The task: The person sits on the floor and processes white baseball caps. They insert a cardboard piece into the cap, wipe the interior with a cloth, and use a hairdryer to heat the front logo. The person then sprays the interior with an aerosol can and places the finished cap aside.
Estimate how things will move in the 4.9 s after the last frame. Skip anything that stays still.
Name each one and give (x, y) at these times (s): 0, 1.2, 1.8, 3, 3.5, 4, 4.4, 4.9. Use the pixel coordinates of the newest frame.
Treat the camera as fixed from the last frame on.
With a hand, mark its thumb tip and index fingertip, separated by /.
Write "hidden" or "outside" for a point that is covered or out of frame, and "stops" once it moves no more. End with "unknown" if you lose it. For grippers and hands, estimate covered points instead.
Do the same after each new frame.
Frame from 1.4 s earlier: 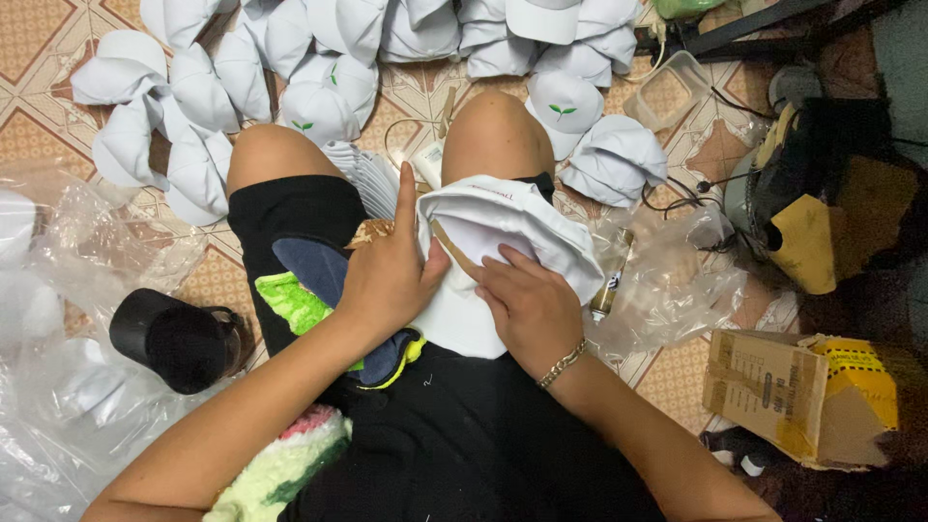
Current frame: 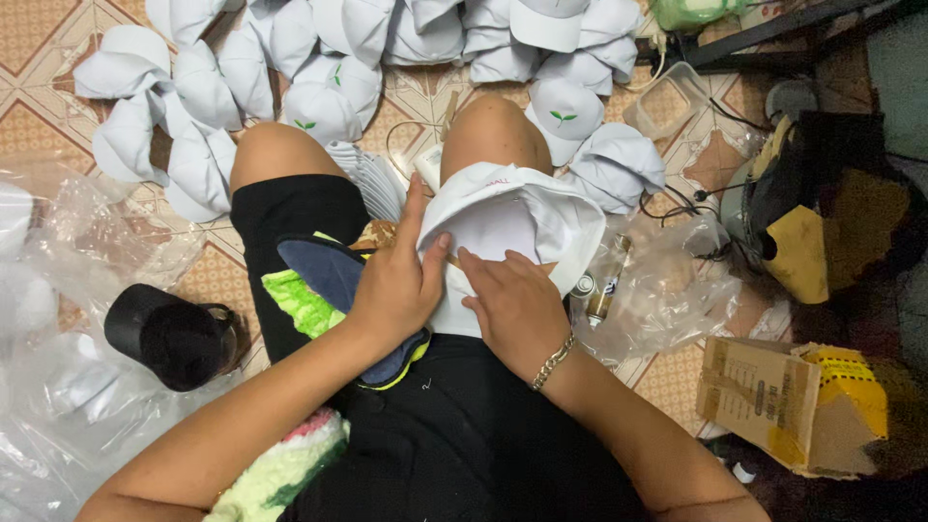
white cap with green sprout logo: (508, 244) (476, 256) (481, 241) (484, 254) (489, 259) (485, 260) (485, 280) (439, 349)
left hand: (444, 238)/(411, 171) (389, 239)/(392, 195) (456, 281)/(454, 244) (444, 321)/(444, 344) (453, 292)/(490, 255) (477, 264)/(488, 225) (437, 308)/(471, 258) (354, 280)/(411, 274)
right hand: (465, 300)/(462, 248) (574, 282)/(533, 245) (495, 252)/(490, 222) (493, 298)/(458, 267) (493, 311)/(479, 285) (510, 296)/(551, 254) (501, 346)/(519, 315) (562, 273)/(567, 218)

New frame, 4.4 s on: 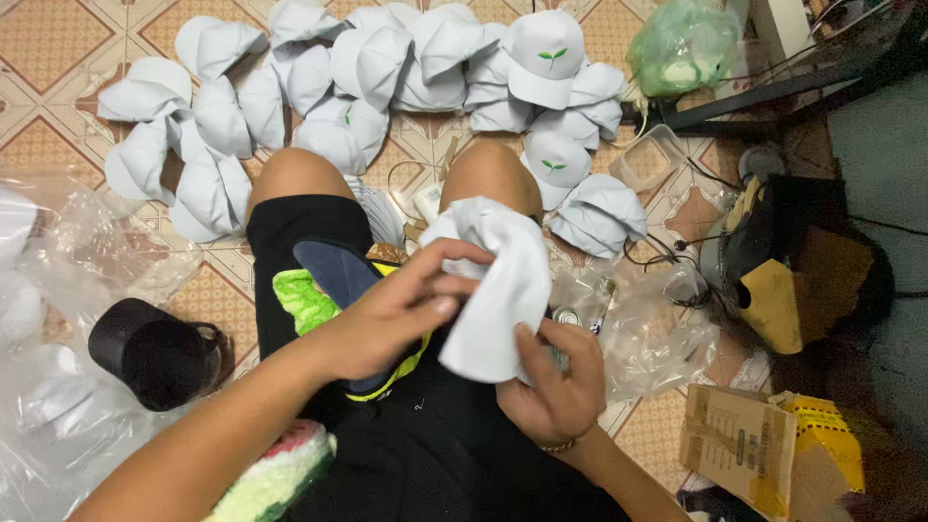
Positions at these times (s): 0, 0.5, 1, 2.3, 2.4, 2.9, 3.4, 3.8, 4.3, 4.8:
white cap with green sprout logo: (493, 287) (441, 362) (445, 361) (483, 365) (485, 357) (460, 296) (435, 257) (397, 247) (462, 259) (433, 257)
left hand: (452, 305)/(482, 267) (370, 290)/(420, 292) (385, 284)/(411, 273) (391, 288)/(441, 292) (392, 275)/(438, 279) (373, 255)/(424, 236) (342, 241)/(405, 222) (355, 273)/(375, 229) (396, 276)/(372, 223) (435, 305)/(425, 283)
right hand: (503, 352)/(521, 319) (560, 285)/(565, 241) (545, 303)/(501, 291) (567, 327)/(525, 316) (566, 322)/(516, 307) (573, 244)/(494, 224) (516, 246)/(464, 227) (479, 275)/(498, 243) (502, 298)/(507, 272) (491, 305)/(494, 278)

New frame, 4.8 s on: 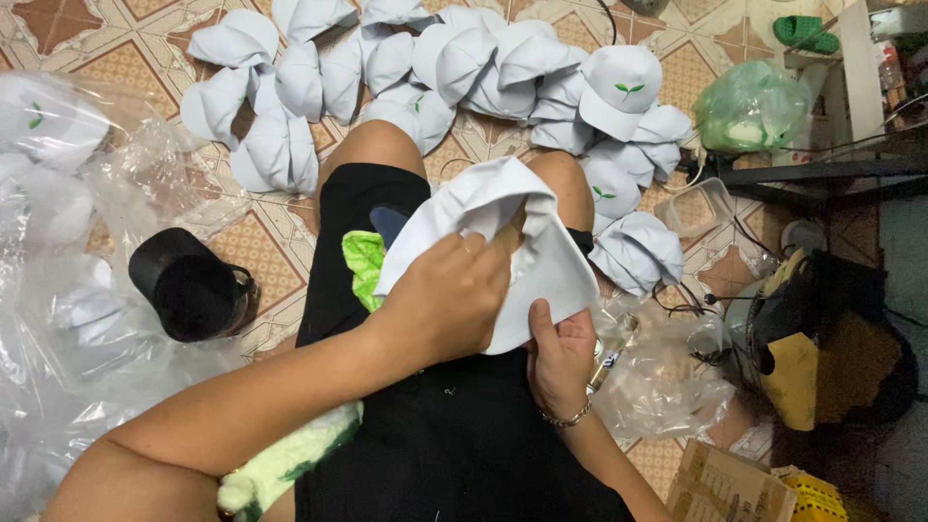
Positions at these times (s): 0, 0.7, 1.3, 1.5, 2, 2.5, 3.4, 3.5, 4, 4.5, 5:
white cap with green sprout logo: (500, 246) (513, 291) (523, 303) (527, 302) (531, 302) (542, 297) (540, 273) (519, 281) (505, 307) (491, 311) (490, 299)
brown cardboard insert: (512, 232) (547, 287) (549, 304) (547, 304) (535, 301) (554, 299) hidden hidden hidden hidden hidden
left hand: (500, 290)/(495, 266) (526, 334)/(547, 283) (513, 305)/(512, 302) (506, 308)/(499, 308) (494, 312)/(484, 303) (511, 303)/(531, 276) (492, 255)/(523, 282) (468, 232)/(503, 265) (448, 225)/(488, 256) (444, 214)/(439, 233) (415, 177)/(473, 207)
right hand: (540, 307)/(547, 282) (552, 326)/(582, 296) (565, 319)/(599, 286) (568, 317)/(600, 284) (566, 315)/(593, 284) (565, 315)/(600, 291) (498, 350)/(502, 319) (481, 397)/(495, 349) (612, 281)/(577, 275) (597, 274)/(517, 255) (574, 268)/(513, 249)

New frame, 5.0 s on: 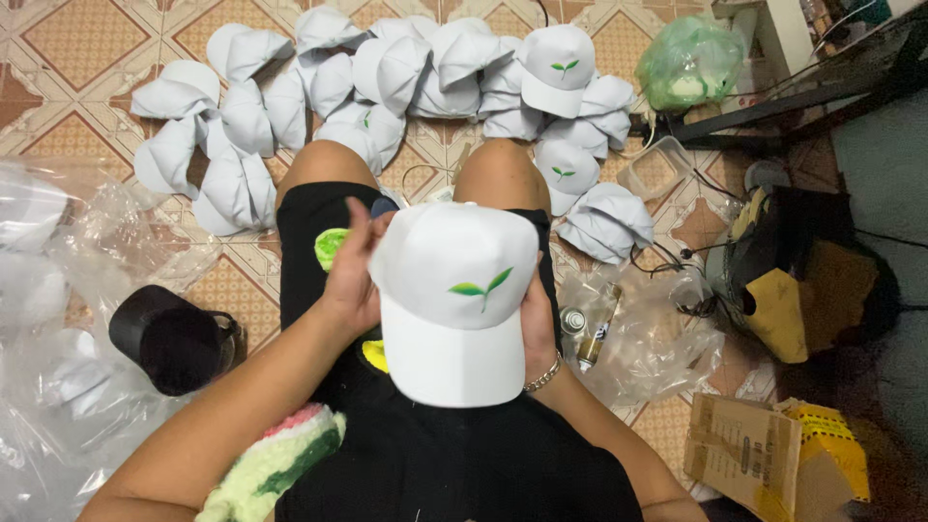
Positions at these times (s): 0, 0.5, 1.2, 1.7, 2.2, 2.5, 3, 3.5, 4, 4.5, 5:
white cap with green sprout logo: (457, 300) (438, 273) (487, 265) (491, 266) (506, 269) (622, 209) (637, 194) (627, 208) stops
navy and yellow mitt: (377, 312) (377, 312) (377, 312) (377, 312) (377, 312) (377, 312) (377, 312) (377, 312) (442, 247) (355, 390) (360, 374)
left hand: (355, 197)/(421, 214) (380, 240)/(418, 224) (373, 235)/(458, 237) (421, 294)/(450, 269) (426, 277)/(449, 232) (435, 236)/(454, 208) (440, 189)/(463, 193) (438, 184)/(465, 192) (440, 234)/(445, 201) (328, 366)/(316, 317) (325, 240)/(331, 185)
right hand: (533, 253)/(472, 246) (552, 258)/(518, 230) (574, 249)/(535, 235) (581, 282)/(539, 247) (606, 257)/(571, 231) (689, 225)/(667, 204) (671, 194)/(658, 184) (660, 183)/(643, 172) (687, 185)/(696, 182) (614, 165)/(683, 120) (362, 177)/(370, 170)

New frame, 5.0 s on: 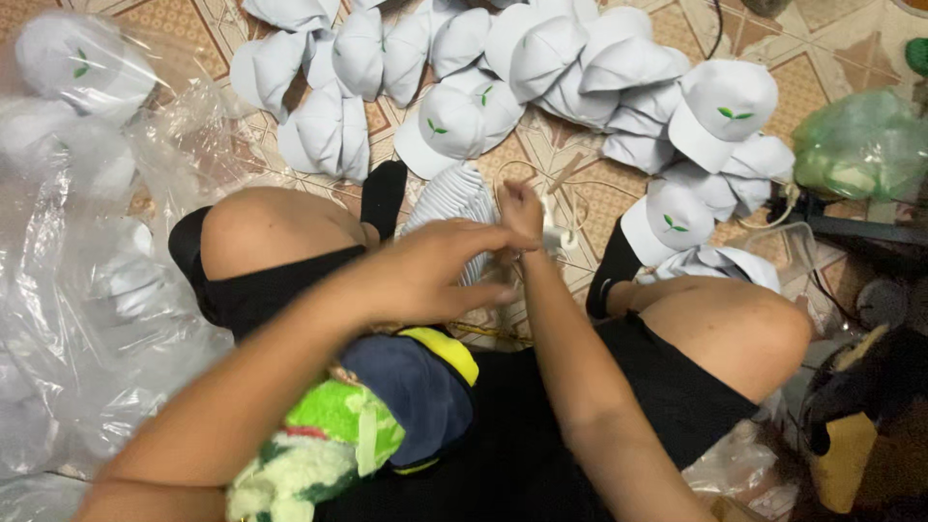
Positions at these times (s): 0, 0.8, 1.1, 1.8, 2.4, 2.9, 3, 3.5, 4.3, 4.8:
white cap with green sprout logo: (461, 186) (465, 186) (474, 192) (519, 164) (544, 250) (525, 259) (528, 248) (554, 227) (537, 175) (583, 125)
watermelon plush toy: (290, 476) (290, 476) (290, 476) (290, 476) (290, 476) (290, 476) (290, 476) (290, 476) (336, 427) (332, 356)
left hand: (503, 301)/(531, 243) (496, 265)/(489, 248) (499, 276)/(489, 257) (515, 225)/(496, 168) (531, 255)/(541, 255) (524, 256)/(528, 260) (521, 241)/(528, 239) (523, 223)/(531, 200) (507, 167)/(516, 132) (518, 111)/(534, 80)
right hand: (497, 174)/(504, 167) (490, 206)/(495, 211) (473, 220)/(481, 207) (543, 167)/(507, 168) (550, 241)/(577, 220) (527, 255)/(531, 223) (545, 238)/(555, 214) (613, 219)/(633, 189) (355, 483)/(353, 455) (365, 483)/(354, 391)

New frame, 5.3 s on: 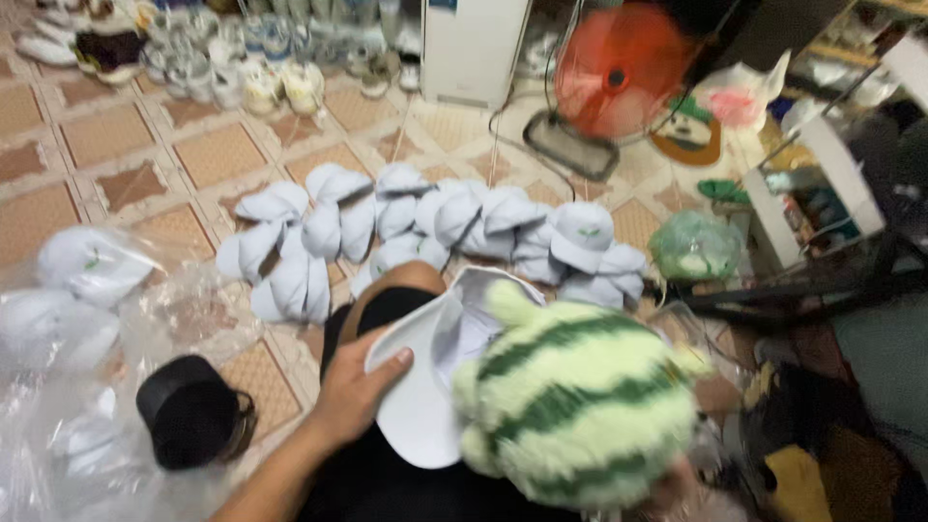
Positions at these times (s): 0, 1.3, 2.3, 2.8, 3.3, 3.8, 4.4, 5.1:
white cap with green sprout logo: (442, 362) (412, 408) (350, 375) (366, 391) (392, 414) (400, 425) (428, 454) (419, 434)
watermelon plush toy: (580, 403) (446, 366) (385, 322) (410, 331) (443, 330) (476, 330) (507, 369) (481, 355)
green and tan cloth bundle: (356, 351) (356, 351) (356, 351) (494, 421) (456, 374) (463, 376) (514, 402) (485, 404)
left hand: (407, 351)/(417, 329) (356, 413)/(358, 394) (302, 384)/(291, 350) (335, 397)/(329, 359) (381, 403)/(385, 367) (382, 400)/(383, 363) (402, 442)/(411, 400) (409, 472)/(408, 420)
right hand: (585, 402)/(592, 354) (475, 400)/(505, 354) (532, 492)/(570, 380) (522, 418)/(523, 395) (468, 412)/(487, 383) (430, 435)/(419, 394) (447, 473)/(432, 429) (435, 439)/(416, 411)

